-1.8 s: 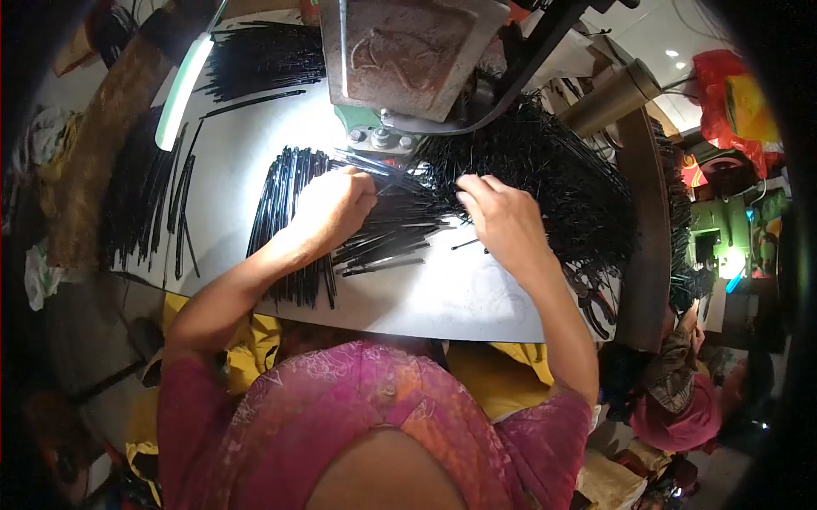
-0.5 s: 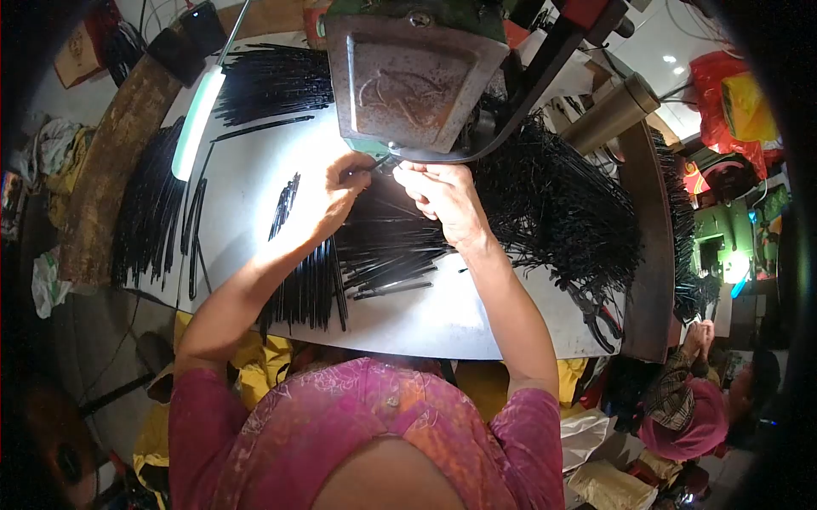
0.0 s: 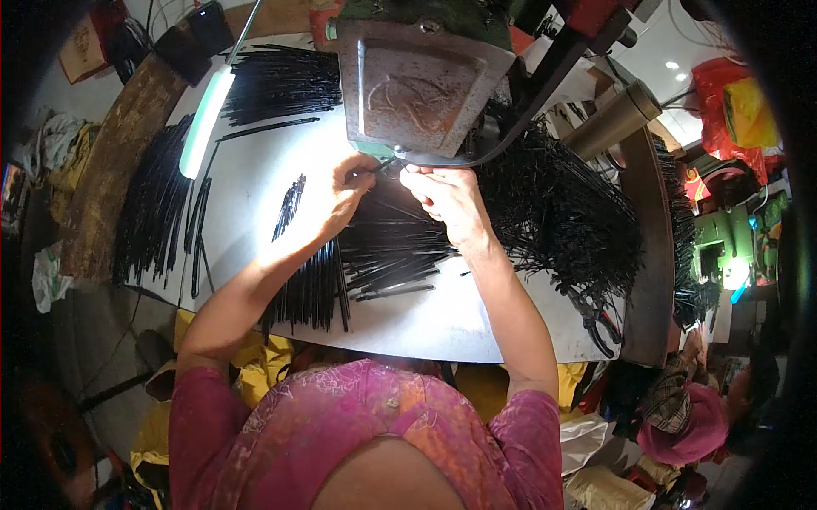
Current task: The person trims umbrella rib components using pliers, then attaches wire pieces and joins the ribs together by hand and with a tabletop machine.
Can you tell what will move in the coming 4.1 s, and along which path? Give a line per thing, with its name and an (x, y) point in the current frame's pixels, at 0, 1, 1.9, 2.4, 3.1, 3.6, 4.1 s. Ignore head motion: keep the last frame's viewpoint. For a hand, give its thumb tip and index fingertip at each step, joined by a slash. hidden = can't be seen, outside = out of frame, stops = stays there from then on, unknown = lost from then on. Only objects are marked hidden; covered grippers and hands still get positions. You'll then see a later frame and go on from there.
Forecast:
short black umbrella rib: (374, 170) (386, 166) (418, 196) (423, 202) (427, 170) stops
thin black rib wire: (408, 168) (410, 171) (445, 181) (476, 195) (470, 177) (466, 176) (463, 176)
long black channel rib: hidden hidden hidden (279, 238) (349, 184) (354, 181) (358, 182)
left hand: (374, 180)/(375, 167) (365, 178)/(372, 170) (288, 215)/(282, 224) (281, 199)/(272, 207) (353, 183)/(358, 167) (357, 184)/(364, 170) (359, 181)/(366, 168)
right hand: (407, 177)/(411, 177) (408, 174)/(404, 177) (444, 186)/(433, 189) (447, 204)/(442, 208) (441, 174)/(438, 172) (438, 170)/(430, 162) (434, 172)/(429, 162)

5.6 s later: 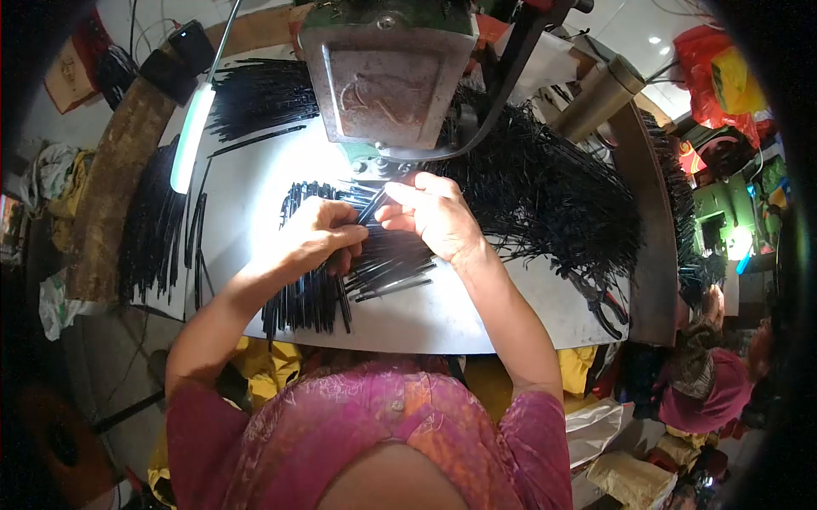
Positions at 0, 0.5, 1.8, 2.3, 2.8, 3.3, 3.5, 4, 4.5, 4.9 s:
short black umbrella rib: (373, 207) (385, 204) (373, 158) (372, 161) (371, 165) (341, 193) (330, 202) (341, 202) (346, 202) (351, 201)
thin black rib wire: (387, 191) (408, 191) (416, 163) (417, 165) (399, 171) (349, 230) (322, 239) (327, 247) (329, 266) (335, 263)
long black channel rib: (360, 221) (366, 213) (386, 160) (389, 163) (386, 169) (347, 222) (324, 230) (333, 238) (336, 250) (343, 244)
left hand: (370, 231)/(356, 243) (365, 224)/(351, 230) (350, 154)/(358, 165) (359, 157)/(360, 166) (343, 158)/(351, 160) (330, 164)/(341, 165) (339, 171)/(347, 173) (356, 198)/(361, 175) (360, 197)/(370, 164) (367, 198)/(373, 166)
right hand: (394, 186)/(389, 190) (412, 185)/(400, 185) (442, 165)/(433, 168) (440, 166)/(428, 166) (514, 215)/(510, 200) (579, 212)/(581, 200) (483, 218)/(482, 203) (393, 182)/(393, 188) (394, 175)/(390, 183) (393, 173)/(395, 193)

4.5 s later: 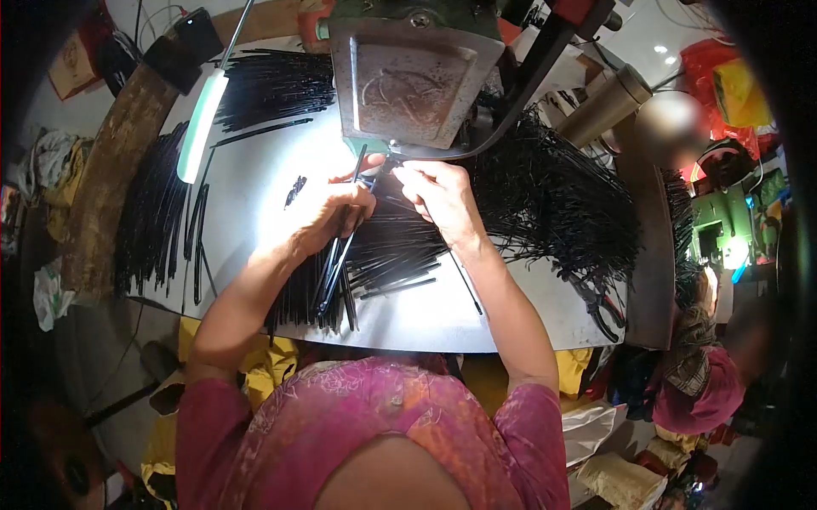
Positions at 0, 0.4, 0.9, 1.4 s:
short black umbrella rib: (355, 198) (360, 196) (360, 188) (360, 181)
thin black wire with end tip: (449, 251) (443, 248) (424, 254) (404, 247)
left hand: (370, 193)/(380, 160) (377, 194)/(383, 162) (374, 190)/(364, 191) (383, 182)/(370, 182)

